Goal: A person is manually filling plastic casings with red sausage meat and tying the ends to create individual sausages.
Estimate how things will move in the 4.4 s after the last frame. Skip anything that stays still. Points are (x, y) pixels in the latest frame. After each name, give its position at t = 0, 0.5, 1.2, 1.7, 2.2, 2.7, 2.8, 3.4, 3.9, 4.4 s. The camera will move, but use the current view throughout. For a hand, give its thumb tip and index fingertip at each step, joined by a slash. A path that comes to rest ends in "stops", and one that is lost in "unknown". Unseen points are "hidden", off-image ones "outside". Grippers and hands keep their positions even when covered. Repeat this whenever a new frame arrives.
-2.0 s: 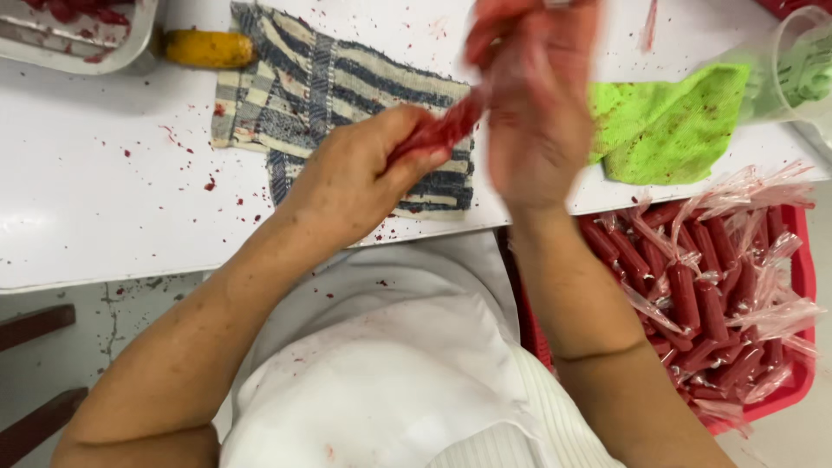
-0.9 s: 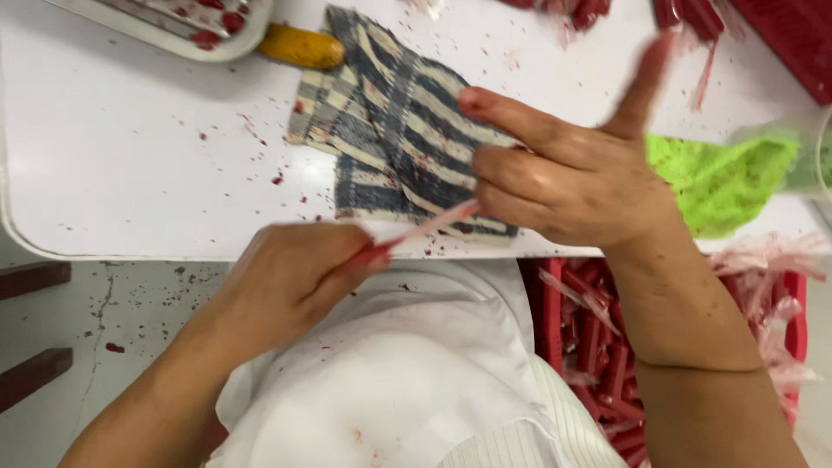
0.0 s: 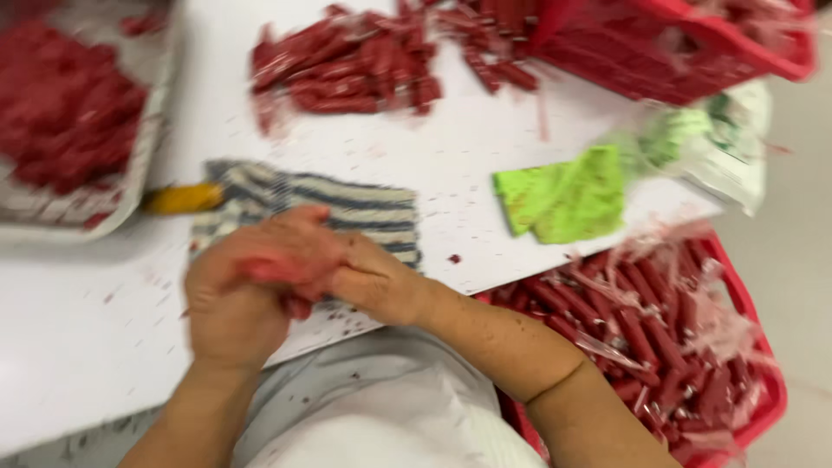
red sausage in plastic casing: (296, 289) (387, 243) (346, 351) (306, 239) (348, 277) (346, 241) (350, 247) (455, 117) hidden hidden
red sausage in plastic casing: hidden hidden hidden hidden hidden hidden hidden hidden (341, 5) (359, 244)
left hand: (299, 267)/(307, 283) (184, 300)/(157, 252) (349, 320)/(355, 314) (340, 283)/(344, 303) (368, 324)/(347, 269) (351, 259)/(324, 214) (340, 254)/(350, 239) (356, 112)/(369, 62) (382, 49)/(378, 55) (295, 266)/(284, 236)
right hand: (311, 290)/(306, 310) (349, 274)/(352, 283) (392, 317)/(387, 311) (349, 260)/(341, 277) (355, 273)/(352, 288) (344, 256)/(373, 223) (343, 265)/(366, 236) (457, 80)/(444, 76) (385, 208)/(365, 200) (391, 163)/(381, 198)

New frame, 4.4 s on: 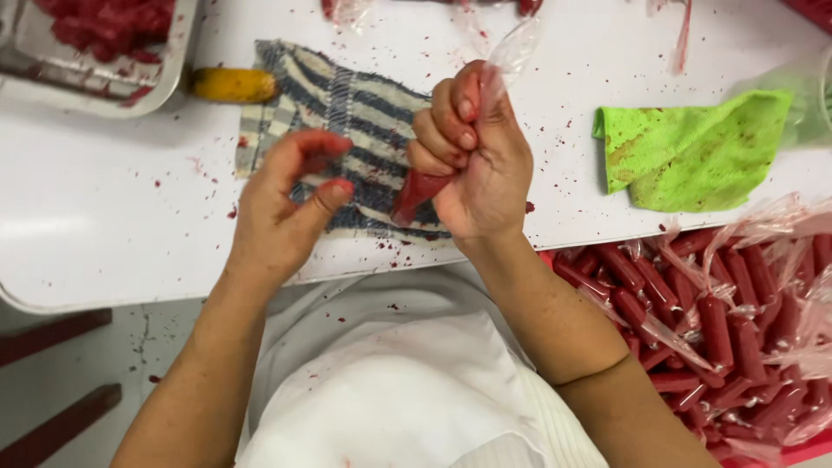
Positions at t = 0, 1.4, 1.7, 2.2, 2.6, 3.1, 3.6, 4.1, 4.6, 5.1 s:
red sausage in plastic casing: (429, 179) (372, 233) (356, 249) (345, 290) (182, 403) (338, 191) (378, 204) (373, 206) (371, 290) (381, 208)
left hand: (348, 190)/(340, 151) (372, 252)/(360, 252) (391, 273)/(376, 234) (344, 316)/(358, 269) (102, 407)/(157, 395) (307, 235)/(275, 166) (352, 194)/(366, 210) (353, 285)/(373, 308) (384, 258)/(391, 272) (344, 203)/(349, 229)
right hand: (493, 77)/(468, 124) (378, 228)/(408, 246) (381, 243)/(378, 246) (367, 266)/(354, 242) outside (344, 158)/(364, 181) (390, 211)/(390, 236) (359, 269)/(359, 276) (428, 268)/(424, 264) (397, 224)/(393, 223)

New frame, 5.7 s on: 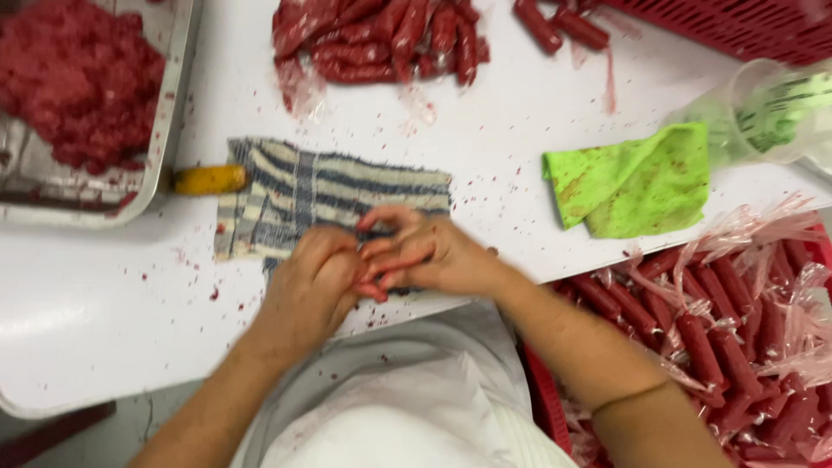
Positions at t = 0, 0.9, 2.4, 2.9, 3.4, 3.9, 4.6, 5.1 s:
red sausage in plastic casing: (368, 269) (416, 231) (624, 111) stops
red sausage in plastic casing: hidden hidden (418, 193) (446, 215) (402, 260) (379, 266) (343, 276) (272, 338)
left hand: (379, 291)/(353, 275) (359, 138)/(380, 143) (409, 227)/(410, 198) (385, 212)/(397, 204) (376, 169)/(363, 120) (398, 272)/(388, 277) (381, 300)/(374, 254) (289, 348)/(318, 331)
right hand: (385, 293)/(367, 276) (417, 177)/(397, 199) (393, 248)/(445, 146) (425, 257)/(468, 164) (484, 161)/(467, 179) (396, 276)/(374, 228) (364, 256)/(366, 275) (301, 278)/(341, 280)

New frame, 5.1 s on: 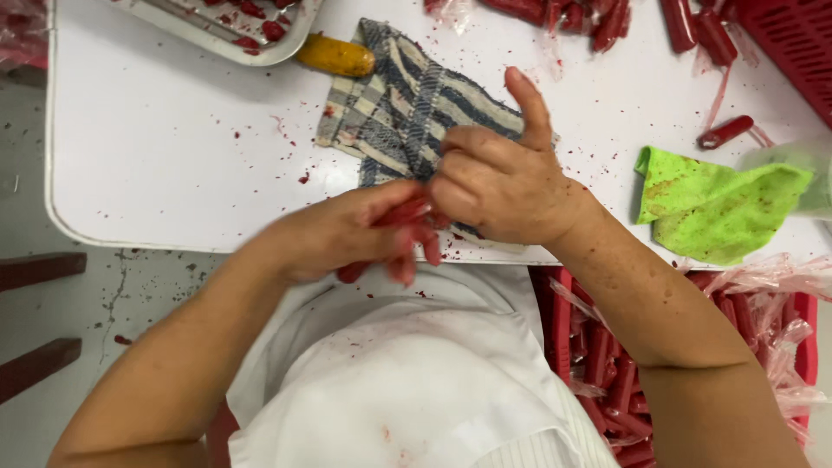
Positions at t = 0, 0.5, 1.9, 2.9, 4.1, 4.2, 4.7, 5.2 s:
red sausage in plastic casing: (387, 234) (270, 287) (477, 187) (487, 209) (491, 193) (513, 197) outside hidden
red sausage in plastic casing: hidden hidden hidden hidden hidden hidden outside (534, 125)
left hand: (416, 247)/(426, 242) (282, 289)/(302, 280) (434, 246)/(445, 266) (483, 208)/(473, 228) (499, 174)/(486, 177) (498, 91)/(480, 105) (594, 36)/outside (581, 105)/(571, 118)
right hand: (444, 182)/(466, 199) outside (440, 241)/(439, 232) (510, 212)/(500, 226) (497, 207)/(459, 200) (507, 157)/(481, 181) (671, 89)/(674, 96) (557, 120)/(629, 34)

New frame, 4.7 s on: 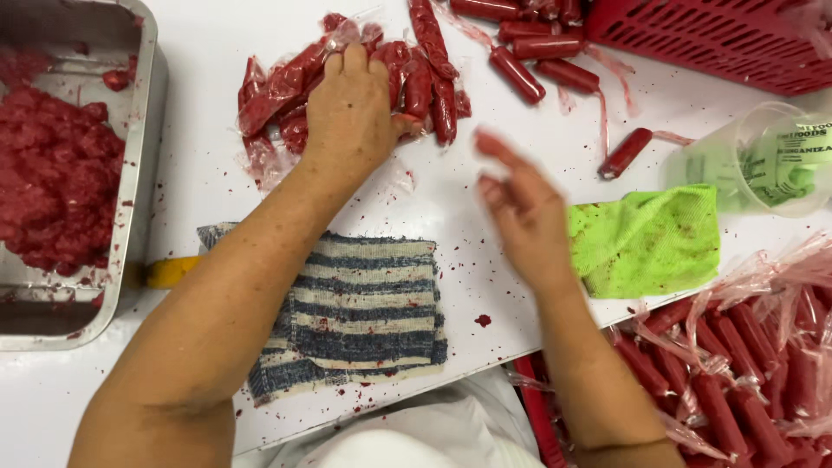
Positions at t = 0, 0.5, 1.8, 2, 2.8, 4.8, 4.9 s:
red sausage in plastic casing: (387, 72) (339, 293) (303, 395) (302, 401) outside outside outside
left hand: (427, 133)/(376, 87) (373, 260)/(386, 260) (333, 397)/(309, 416) (333, 410)/(296, 429) outside (300, 462)/outside (308, 448)/(328, 426)
right hand: (492, 178)/(496, 186) (377, 264)/(353, 212) (317, 382)/(320, 360) (329, 374)/(352, 396) (183, 231)/(81, 143) outside outside

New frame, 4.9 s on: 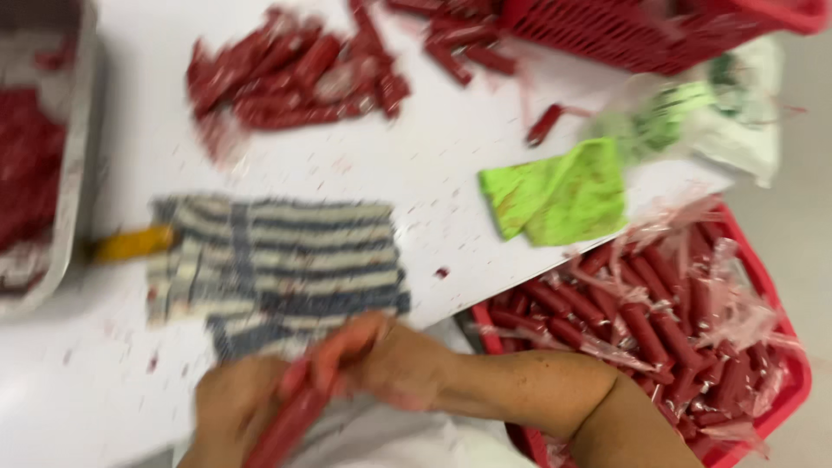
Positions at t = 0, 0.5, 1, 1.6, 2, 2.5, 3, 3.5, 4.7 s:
red sausage in plastic casing: (286, 426) (283, 257) (311, 281) (312, 296) (312, 269) (321, 306) hidden hidden hidden
red sausage in plastic casing: hidden hidden hidden hidden hidden hidden hidden outside (240, 295)
left hand: (299, 391)/(315, 378) (323, 306)/(330, 328) (259, 313)/(291, 304) (344, 341)/(304, 297) (321, 319)/(293, 286) (309, 304)/(324, 302) (331, 88)/(339, 66) (379, 21)/(364, 25) (242, 239)/(267, 245)
right hand: (324, 399)/(325, 397) (336, 320)/(327, 316) (325, 303)/(316, 293) (321, 309)/(307, 311) (303, 281)/(302, 270) (315, 317)/(276, 279) unknown

